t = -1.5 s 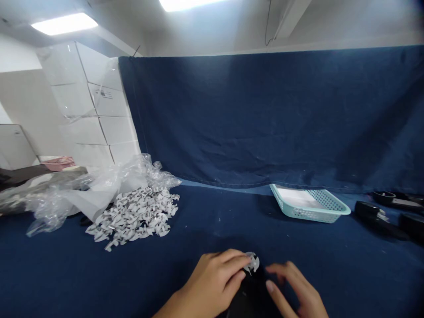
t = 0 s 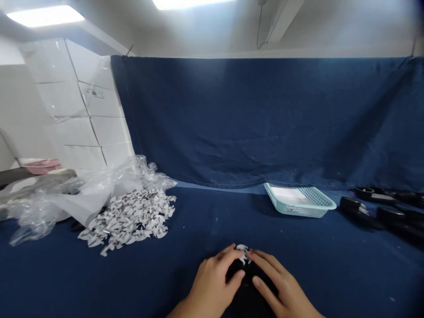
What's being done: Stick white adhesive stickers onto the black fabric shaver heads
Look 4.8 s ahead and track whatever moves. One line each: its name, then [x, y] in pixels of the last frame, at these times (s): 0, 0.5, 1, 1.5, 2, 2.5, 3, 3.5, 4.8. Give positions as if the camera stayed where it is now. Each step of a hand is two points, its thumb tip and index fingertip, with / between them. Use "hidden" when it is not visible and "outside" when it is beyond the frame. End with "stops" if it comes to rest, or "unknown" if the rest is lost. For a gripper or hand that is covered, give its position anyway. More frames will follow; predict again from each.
black fabric shaver body: [246, 290] [247, 294] [245, 295] [244, 296] [243, 297] [243, 297] [242, 298] [244, 300] [248, 299]
left hand: [238, 274]/[247, 256] [239, 275]/[248, 258] [238, 275]/[248, 255] [240, 278]/[248, 255] [240, 279]/[249, 252] [240, 277]/[249, 250] [239, 278]/[250, 251] [242, 283]/[249, 256] [242, 281]/[252, 262]

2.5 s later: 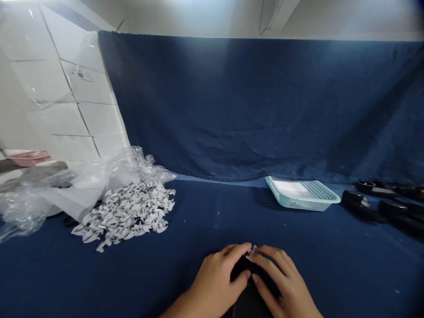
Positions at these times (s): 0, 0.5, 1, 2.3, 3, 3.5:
left hand: [245, 273]/[255, 245] [245, 274]/[255, 246] [247, 278]/[254, 251] [248, 277]/[257, 258] [246, 280]/[252, 255] [243, 283]/[251, 263]

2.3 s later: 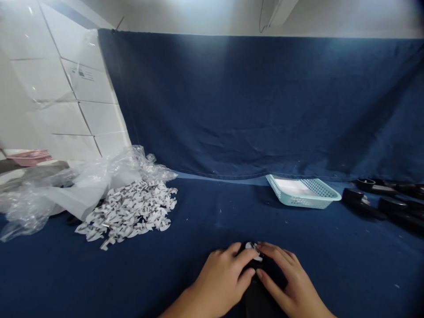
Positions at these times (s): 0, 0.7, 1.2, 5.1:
left hand: [251, 273]/[260, 254] [249, 276]/[255, 251] [247, 279]/[254, 259] [192, 214]/[190, 218]

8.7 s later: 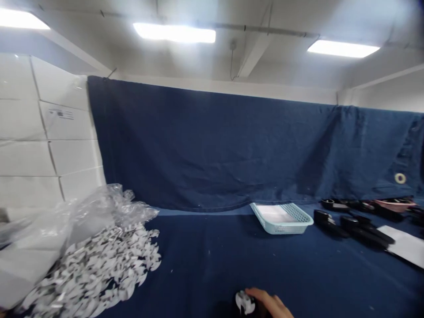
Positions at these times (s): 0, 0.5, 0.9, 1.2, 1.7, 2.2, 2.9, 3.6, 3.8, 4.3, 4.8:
black fabric shaver body: hidden [245, 313] outside outside outside outside outside outside outside outside outside
white plastic blade piece: hidden [242, 297] [244, 292] [247, 300] [238, 301] [234, 287] [234, 291] hidden hidden hidden hidden
round metal mesh cap with black rim: hidden hidden hidden [220, 265] [210, 282] [211, 271] [212, 280] [236, 288] [235, 288] [232, 293] [232, 293]

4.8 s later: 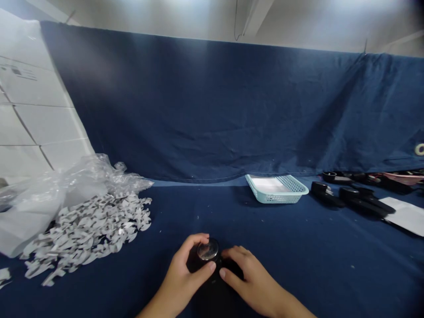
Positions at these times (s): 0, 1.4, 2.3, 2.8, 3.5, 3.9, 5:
black fabric shaver body: [214, 288] [216, 290] [214, 286] [218, 296] [216, 279] [225, 278] [231, 270]
round metal mesh cap with black rim: [207, 251] [212, 251] [211, 250] [216, 256] [206, 245] [212, 249] [207, 265]
left hand: [211, 263]/[209, 246] [213, 260]/[213, 247] [212, 259]/[213, 250] [212, 269]/[220, 261] [202, 244]/[204, 238] [207, 257]/[206, 234] [208, 273]/[213, 250]
right hand: [223, 272]/[218, 262] [224, 271]/[219, 263] [225, 273]/[219, 264] [218, 283]/[213, 257] [230, 250]/[208, 262] [232, 253]/[215, 244] [232, 287]/[233, 245]

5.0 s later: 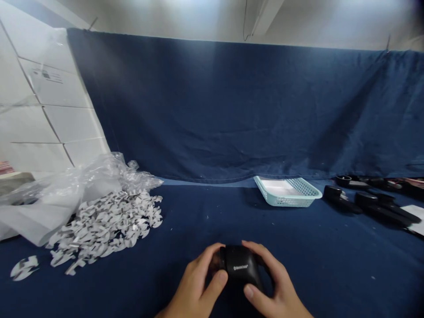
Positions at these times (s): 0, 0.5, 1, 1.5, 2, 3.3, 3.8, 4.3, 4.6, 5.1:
black fabric shaver body: [244, 269] [233, 278] [229, 274] [245, 266] [247, 265] [245, 265] [246, 265] [245, 268] [243, 270] [243, 265]
round metal mesh cap with black rim: [221, 263] [211, 274] [211, 271] [224, 262] [227, 262] [226, 260] [228, 262] [226, 265] [226, 268] [225, 262]
left hand: [222, 271]/[226, 248] [215, 252]/[218, 281] [218, 242]/[220, 273] [235, 281]/[228, 249] [225, 282]/[229, 248] [224, 262]/[224, 244] [224, 282]/[228, 245] [227, 283]/[223, 249] [225, 288]/[223, 256] [223, 254]/[225, 246]
right hand: [246, 287]/[245, 245] [237, 309]/[238, 257] [240, 292]/[231, 269] [246, 274]/[243, 242] [246, 259]/[242, 242] [246, 264]/[243, 243] [248, 260]/[244, 244] [246, 265]/[242, 246] [244, 268]/[240, 248] [243, 262]/[241, 246]

